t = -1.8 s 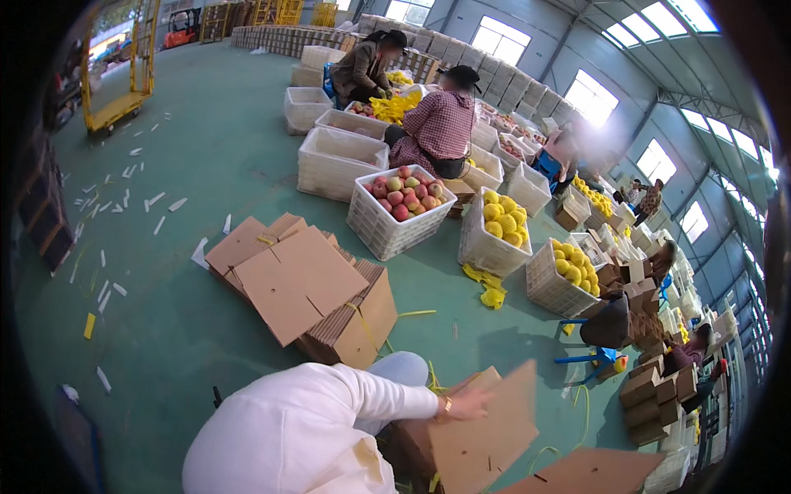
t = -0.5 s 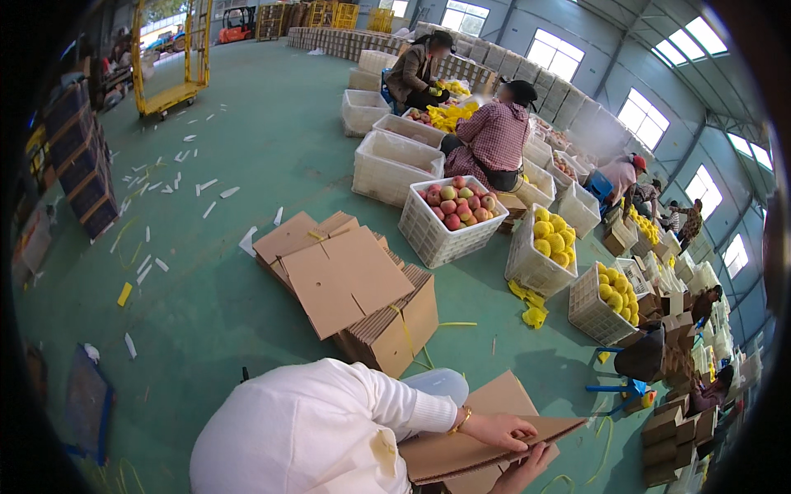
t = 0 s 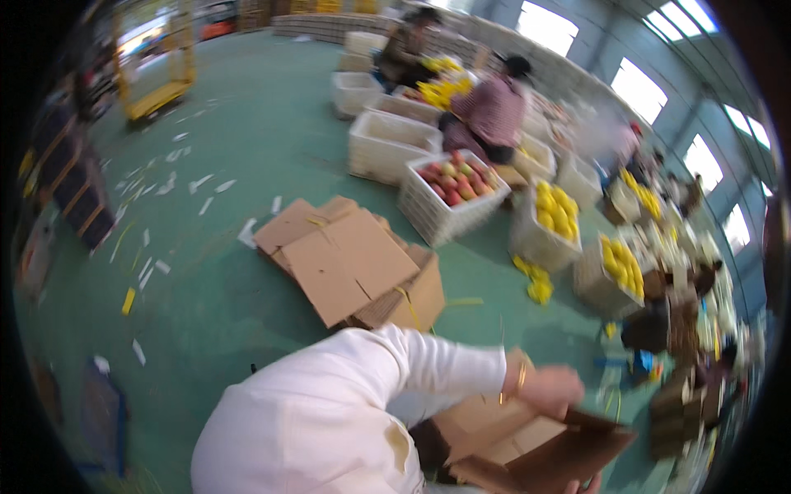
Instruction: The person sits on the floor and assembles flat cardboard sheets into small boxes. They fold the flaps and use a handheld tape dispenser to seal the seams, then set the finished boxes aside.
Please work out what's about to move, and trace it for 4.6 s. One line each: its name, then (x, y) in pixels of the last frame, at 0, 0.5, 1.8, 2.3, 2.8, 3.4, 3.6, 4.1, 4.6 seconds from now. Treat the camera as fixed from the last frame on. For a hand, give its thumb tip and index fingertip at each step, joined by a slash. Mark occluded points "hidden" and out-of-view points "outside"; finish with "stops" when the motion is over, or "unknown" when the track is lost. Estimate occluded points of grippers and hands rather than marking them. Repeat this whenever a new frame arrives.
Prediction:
brown cardboard box: (544, 454) (539, 456) (532, 469) (529, 461) (525, 449) (509, 452) (519, 459) (519, 453) (521, 449)
left hand: (554, 415)/(564, 409) (566, 387)/(568, 386) (527, 430)/(525, 419) (519, 457)/(534, 467) (493, 472)/(512, 482) (488, 467)/(500, 482) (492, 473)/(500, 480) (503, 441)/(560, 420) (508, 443)/(555, 411)
right hand: (563, 476)/(586, 456) outside/(569, 487) (500, 462)/(499, 475) (512, 476)/(527, 477) (527, 469)/(552, 484) (509, 480)/(531, 470) (508, 483)/(529, 472) (528, 491)/(536, 479) (540, 473)/(560, 476)

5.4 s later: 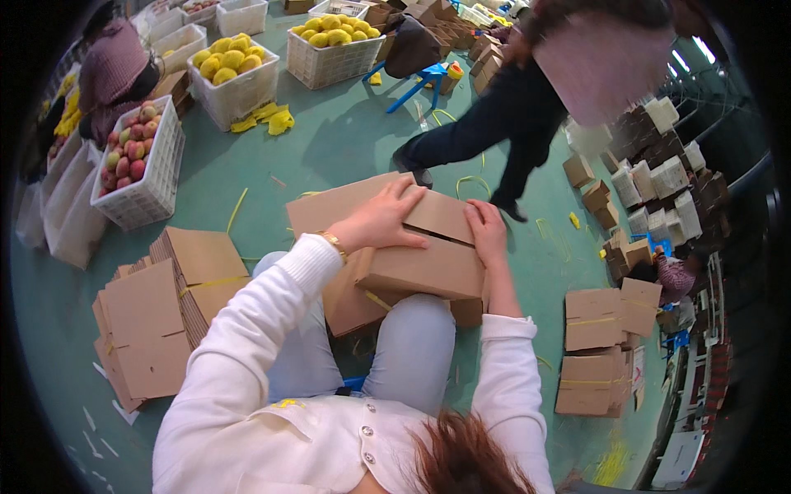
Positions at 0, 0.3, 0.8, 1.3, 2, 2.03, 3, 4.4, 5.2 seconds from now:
orange and blue tape dispenser: (501, 302) (501, 302) (501, 302) (501, 302) (501, 303) (497, 303) (501, 189) (491, 210) (480, 228)
left hand: (425, 248)/(424, 191) (426, 249)/(425, 193) (423, 255)/(427, 199) (430, 243)/(421, 200) (421, 239)/(421, 197) (424, 238)/(424, 198) (427, 230)/(431, 198) (440, 242)/(430, 193) (421, 193)/(422, 180)
right hand: (471, 210)/(475, 201) (471, 216)/(472, 214) (473, 224)/(472, 219) (464, 224)/(468, 212) (489, 304)/(504, 307) (489, 307)/(505, 309) (488, 210)/(480, 202) (517, 228)/(514, 200) (486, 255)/(500, 216)

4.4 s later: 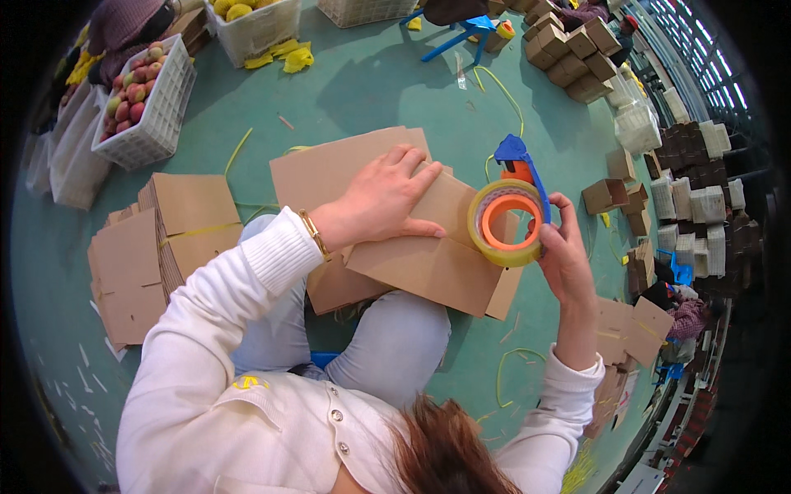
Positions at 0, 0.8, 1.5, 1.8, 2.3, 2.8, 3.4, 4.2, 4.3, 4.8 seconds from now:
brown cardboard box: (426, 241) (418, 240) (409, 245) (409, 245) (409, 245) (428, 248) (446, 242) (471, 252) (472, 249) (481, 251)
orange and blue tape dispenser: (510, 207) (489, 232) (477, 229) (490, 228) (479, 229) (472, 233) (525, 259) (540, 283) (538, 283) (554, 303)
left hand: (436, 232)/(436, 165) (421, 165)/(427, 147) (415, 167)/(410, 182) (346, 148)/(346, 162) (374, 181)/(374, 193) (385, 210)/(372, 193) (450, 170)/(448, 177) (453, 203)/(445, 182) (449, 206)/(441, 181) (441, 205)/(441, 180)
right hand: (539, 238)/(545, 197) (491, 262)/(519, 221) (496, 261)/(501, 215) (517, 262)/(504, 216) (517, 261)/(492, 215) (510, 261)/(486, 217) (556, 289)/(534, 250) (552, 306)/(548, 276) (553, 306)/(549, 277) (566, 320)/(557, 295)

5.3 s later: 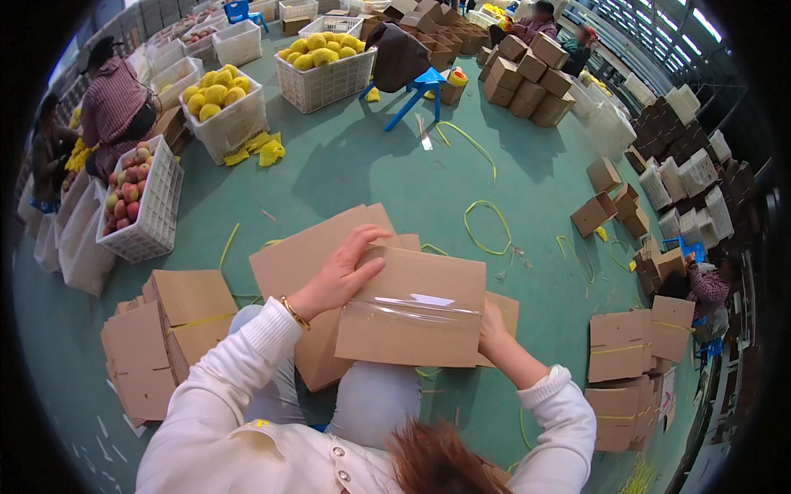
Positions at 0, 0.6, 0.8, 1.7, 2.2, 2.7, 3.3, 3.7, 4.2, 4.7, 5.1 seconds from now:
brown cardboard box: (412, 308) (479, 167) (464, 255) stops
brown cardboard box: (309, 266) (309, 266) (342, 296) (298, 308) (338, 316) (297, 308) (335, 339) (304, 342) (330, 335) (334, 332) (335, 350)
orange and blue tape dispenser: (537, 292) (527, 241) (479, 288) (421, 268) (403, 253) (454, 280) (468, 222) (427, 205) (451, 220) (421, 229) (418, 266)
left hand: (376, 262)/(379, 233) (378, 189)/(366, 169) (294, 275)/(280, 268) (308, 292)/(301, 226) (357, 299)/(348, 243) (260, 232)/(271, 196) (272, 306)/(275, 281) (278, 269)/(299, 211) (352, 338)/(361, 332) (379, 418)/(372, 401) (377, 412)/(371, 398)
right hand: (459, 323)/(456, 309) (530, 256)/(529, 241) (484, 309)/(485, 283) (397, 291)/(398, 280) (368, 259)/(383, 244) (425, 326)/(435, 308) (451, 275)/(452, 262) (418, 261)/(424, 251) (419, 272)/(433, 269) (404, 289)/(416, 281) (407, 335)/(408, 325)

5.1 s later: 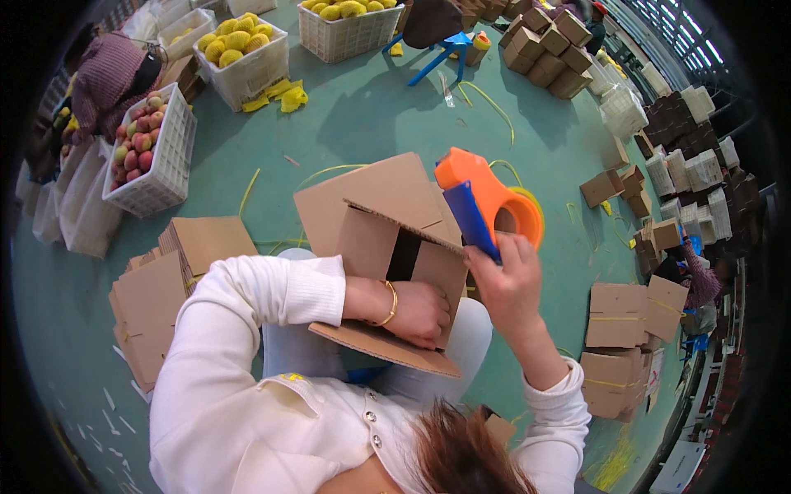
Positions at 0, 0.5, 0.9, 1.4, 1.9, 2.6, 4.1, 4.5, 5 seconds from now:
brown cardboard box: (395, 284) (394, 266) (392, 262) (404, 250) (413, 234) (416, 239) (427, 243) (419, 243) (419, 256)
orange and blue tape dispenser: (486, 205) (464, 245) (465, 229) (525, 234) (518, 181) (517, 190) (509, 231) (508, 226) (480, 227)
left hand: (428, 347)/(422, 333) (386, 350)/(417, 321) (384, 265)/(401, 181) (398, 256)/(403, 184) (411, 224)/(417, 184) (409, 221)/(425, 191) (424, 239)/(439, 195) (426, 238)/(439, 198) (428, 216)/(445, 199)
right hand: (471, 267)/(475, 257) (454, 296)/(458, 287) (461, 276)/(459, 264) (479, 242)/(493, 225) (484, 196)/(492, 188) (473, 204)/(484, 204) (550, 255)/(538, 251) (516, 253)/(522, 210) (485, 249)/(499, 225)

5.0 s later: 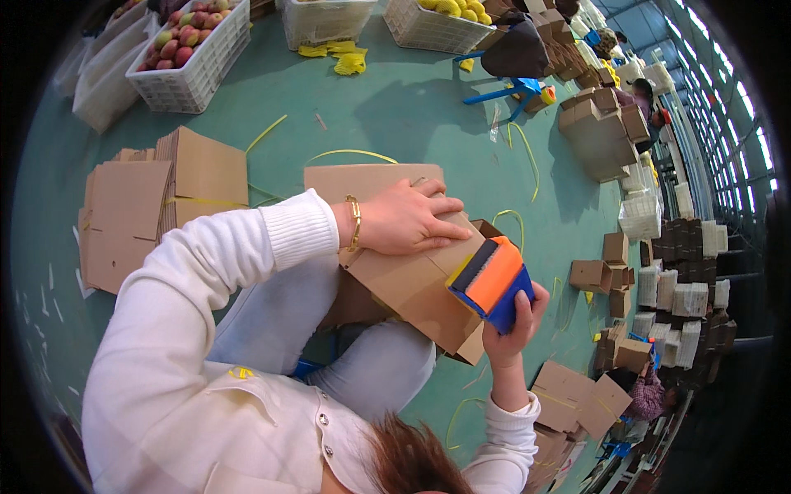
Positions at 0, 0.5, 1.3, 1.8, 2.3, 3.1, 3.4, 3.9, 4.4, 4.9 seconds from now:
brown cardboard box: (418, 282) (415, 276) (415, 276) (432, 280) (436, 285) (440, 281) (450, 281) (451, 280) (460, 286) (471, 293)
orange and blue tape dispenser: (492, 282) (493, 273) (481, 273) (472, 262) (473, 265) (510, 309) (530, 333) (527, 351) (509, 332) hidden
left hand: (443, 246)/(467, 236) (460, 225)/(460, 241) (403, 187)/(399, 197) (412, 223)/(407, 227) (419, 224)/(426, 210) (456, 217)/(459, 223) (451, 215)/(456, 220) (439, 207)/(443, 212) (481, 281)/(484, 232) (444, 335)/(507, 277)
right hand: (485, 303)/(515, 290) (493, 301)/(511, 280) (493, 315)/(496, 280) (502, 300)/(483, 260) (497, 298)/(481, 263) (536, 338)/(515, 310) (543, 359)/(535, 335) (539, 372)/(531, 351) (526, 353)/(515, 332) unknown

